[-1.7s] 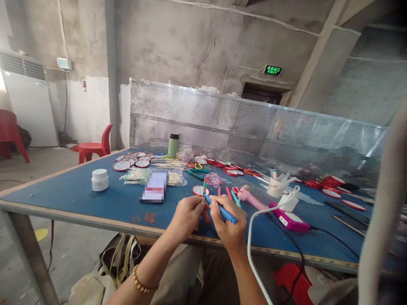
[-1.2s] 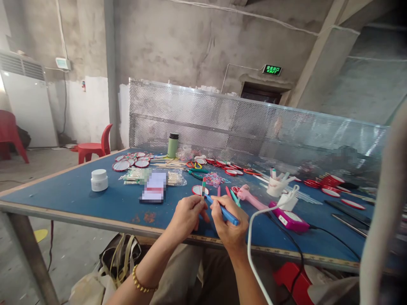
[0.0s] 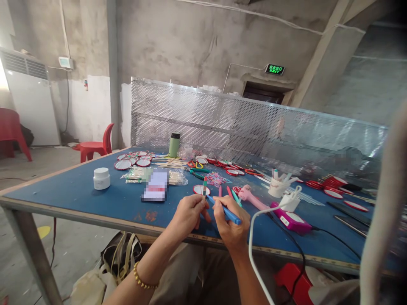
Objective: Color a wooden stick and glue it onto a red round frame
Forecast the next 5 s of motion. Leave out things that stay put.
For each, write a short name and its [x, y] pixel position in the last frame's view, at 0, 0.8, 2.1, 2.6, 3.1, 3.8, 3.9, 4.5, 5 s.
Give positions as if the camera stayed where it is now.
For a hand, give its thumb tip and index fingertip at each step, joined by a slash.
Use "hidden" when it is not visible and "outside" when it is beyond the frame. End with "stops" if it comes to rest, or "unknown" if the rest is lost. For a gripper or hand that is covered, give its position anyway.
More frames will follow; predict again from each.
blue marker: [225, 210] [221, 209] [224, 209] [222, 208] [221, 208] [221, 208] [221, 208] [225, 211] [230, 203]
right hand: [217, 201]/[211, 201] [214, 202]/[208, 200] [217, 200]/[211, 198] [215, 200]/[209, 199] [216, 200]/[209, 199] [216, 200]/[209, 199] [216, 200]/[209, 199] [219, 201]/[213, 200] [223, 194]/[217, 198]

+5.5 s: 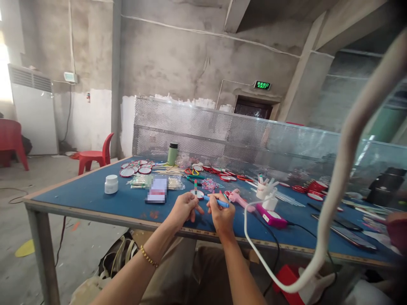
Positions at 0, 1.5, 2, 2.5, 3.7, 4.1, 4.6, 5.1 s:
wooden craft stick with colored stripes: [196, 188] [196, 200] hidden hidden [196, 212] stops
blue marker: [219, 202] [242, 207] [223, 200] [217, 194] stops
left hand: [202, 197]/[198, 202] [201, 209]/[196, 219] unknown
right hand: [211, 194]/[209, 202] [241, 217]/[234, 212] [224, 204]/[221, 202] [211, 205]/[206, 208] [210, 202]/[208, 209] [211, 201]/[209, 209] [214, 199]/[212, 203] [212, 204]/[210, 211]

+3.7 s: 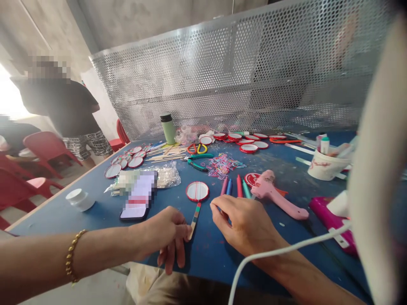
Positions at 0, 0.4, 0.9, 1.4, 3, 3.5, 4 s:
pink glue gun: [275, 193] [275, 193] [275, 193] [275, 193] [275, 193] [278, 198] [284, 195]
left hand: [195, 232]/[187, 239] [192, 223]/[181, 235] [195, 203]/[206, 178] [190, 196]/[204, 174] [186, 266]/[201, 248] unknown
right hand: [216, 203]/[214, 212] [217, 204]/[215, 213] [220, 203]/[217, 209] [216, 212]/[214, 222] [247, 198]/[239, 197] [284, 200]/[280, 199] [290, 203]/[289, 207]

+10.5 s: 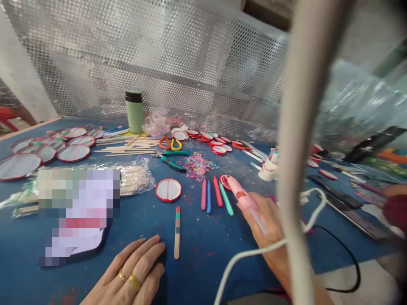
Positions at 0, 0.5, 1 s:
pink glue gun: [245, 203] [237, 193] [238, 192]
right hand: [247, 205]/[244, 200] [253, 200]/[244, 202] [249, 199]/[245, 185]

